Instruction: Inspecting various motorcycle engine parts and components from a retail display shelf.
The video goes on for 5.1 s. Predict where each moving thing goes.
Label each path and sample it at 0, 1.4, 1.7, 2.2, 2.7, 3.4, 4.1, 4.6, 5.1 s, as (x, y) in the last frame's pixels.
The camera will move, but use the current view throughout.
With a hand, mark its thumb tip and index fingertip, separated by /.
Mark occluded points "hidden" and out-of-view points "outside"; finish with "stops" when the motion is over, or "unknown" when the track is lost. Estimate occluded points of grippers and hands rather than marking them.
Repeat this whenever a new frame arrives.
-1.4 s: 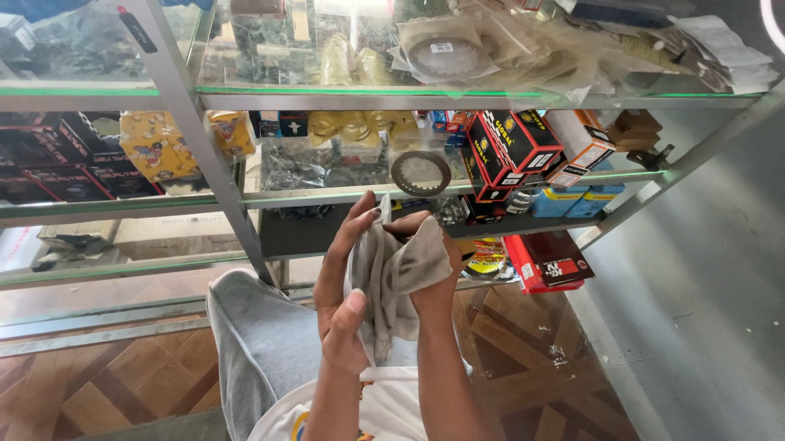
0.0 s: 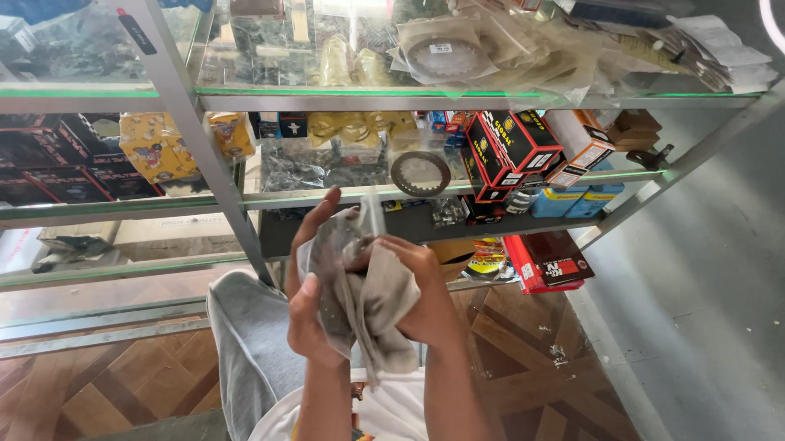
grey cleaning cloth: (383, 300) (369, 227) (339, 267) (357, 242) (412, 223) (383, 218) (370, 229) (363, 234) (365, 268)
bagged steel clutch plate with white label: (336, 267) (342, 239) (327, 247) (335, 254) (350, 257) (357, 267) (334, 284) (329, 286) (335, 289)
left hand: (315, 285)/(327, 204) (343, 260)/(338, 189) (301, 272)/(324, 220) (321, 276)/(337, 237) (333, 260)/(298, 213) (329, 274)/(338, 197) (335, 251)/(330, 197) (333, 267)/(334, 194) (317, 301)/(337, 195)
right hand: (350, 298)/(355, 273) (325, 296)/(310, 230) (331, 294)/(331, 214) (348, 271)/(357, 201) (413, 224)/(400, 188) (366, 250)/(371, 213) (353, 273)/(331, 202) (352, 257)/(335, 194) (350, 289)/(329, 210)

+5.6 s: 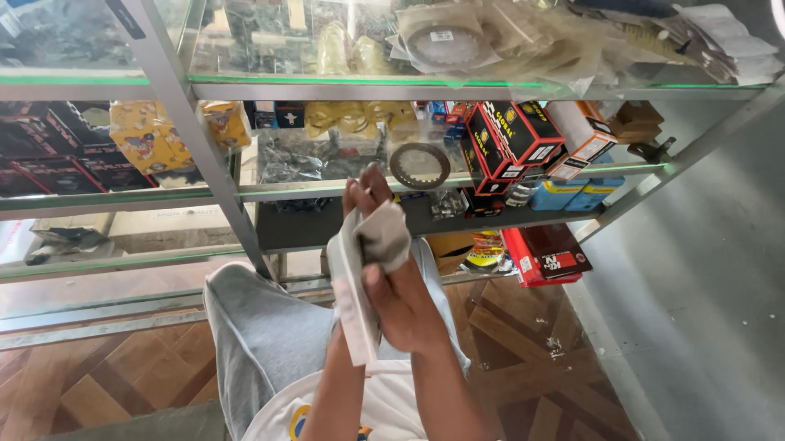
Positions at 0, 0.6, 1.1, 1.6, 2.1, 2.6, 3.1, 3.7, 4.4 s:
grey cleaning cloth: (384, 238) (382, 267) (377, 225) (420, 223) (440, 173) (454, 108) (381, 224) (388, 233) (376, 206)
bagged steel clutch plate with white label: (352, 282) (350, 301) (316, 272) (427, 104) (452, 34) (435, 48) stops
clutch plate in clear zip bag: (418, 164) (418, 164) (418, 164) (418, 164) (418, 164) (418, 164) (418, 164) (413, 170) (397, 181)
left hand: (364, 276)/(352, 193) (364, 287)/(347, 205) (318, 298)/(294, 242) (278, 269)/(281, 212) (313, 264)/(307, 215) (298, 262)/(290, 215) (291, 258)/(296, 218) (296, 257)/(303, 220) (291, 246)/(303, 219)
right hand: (361, 261)/(351, 196) (376, 288)/(368, 220) (351, 247)/(356, 200) (456, 118)/(459, 127) (448, 34)/(520, 12) (432, 82)/(452, 79) (364, 181)/(366, 146) (386, 179)/(392, 157) (390, 208)/(380, 180)

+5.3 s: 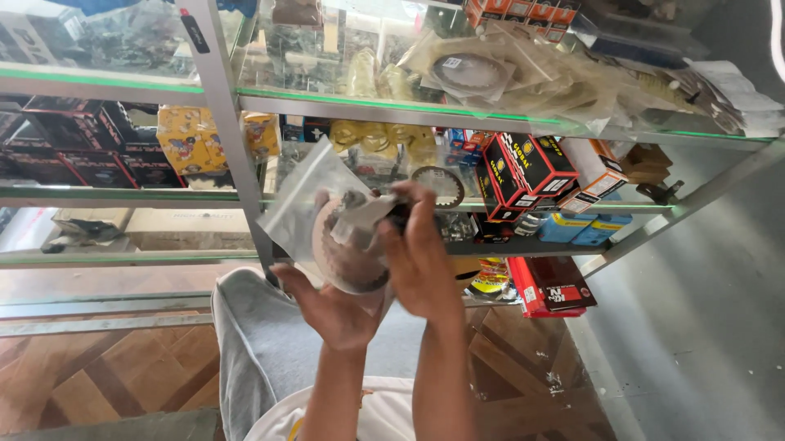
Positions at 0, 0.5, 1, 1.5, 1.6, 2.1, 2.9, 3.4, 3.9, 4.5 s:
grey cleaning cloth: (365, 218) (434, 238) (437, 270) (434, 280) (428, 301) (427, 304) (435, 285) (439, 276) (446, 266) (437, 284)
clutch plate in clear zip bag: (340, 233) (405, 240) (433, 246) (449, 253) (455, 249) (453, 253) (449, 250) stops
left hand: (270, 273)/(329, 196) (401, 253)/(403, 195) (386, 274)/(420, 213) (411, 303)/(435, 215) (426, 304)/(434, 213) (424, 303)/(435, 214) (413, 299)/(445, 222) (428, 301)/(447, 228) (426, 298)/(445, 237) (404, 295)/(443, 227)
right hand: (382, 224)/(386, 190) (425, 222)/(437, 195) (437, 222)/(448, 208) (439, 227)/(447, 216) (442, 229)/(452, 219) (444, 240)/(451, 236) (405, 276)/(420, 263) (415, 261)/(430, 252) (422, 252)/(438, 242) (407, 268)/(425, 258)

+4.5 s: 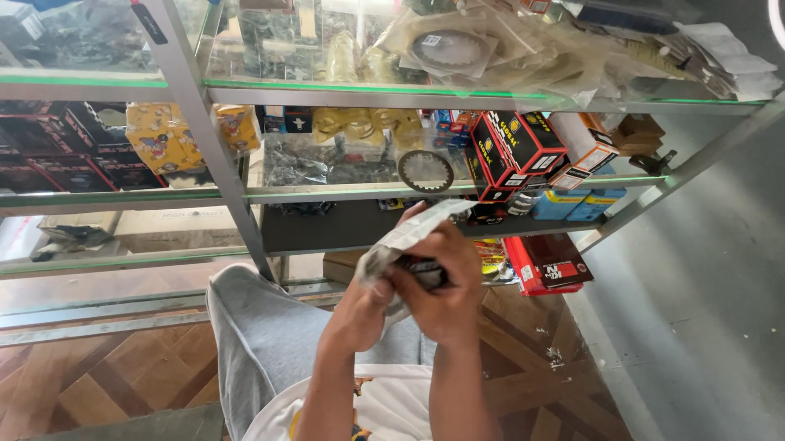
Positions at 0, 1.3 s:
clutch plate in clear zip bag: (402, 245) (387, 253)
left hand: (377, 289)/(421, 214) (348, 289)/(402, 211)

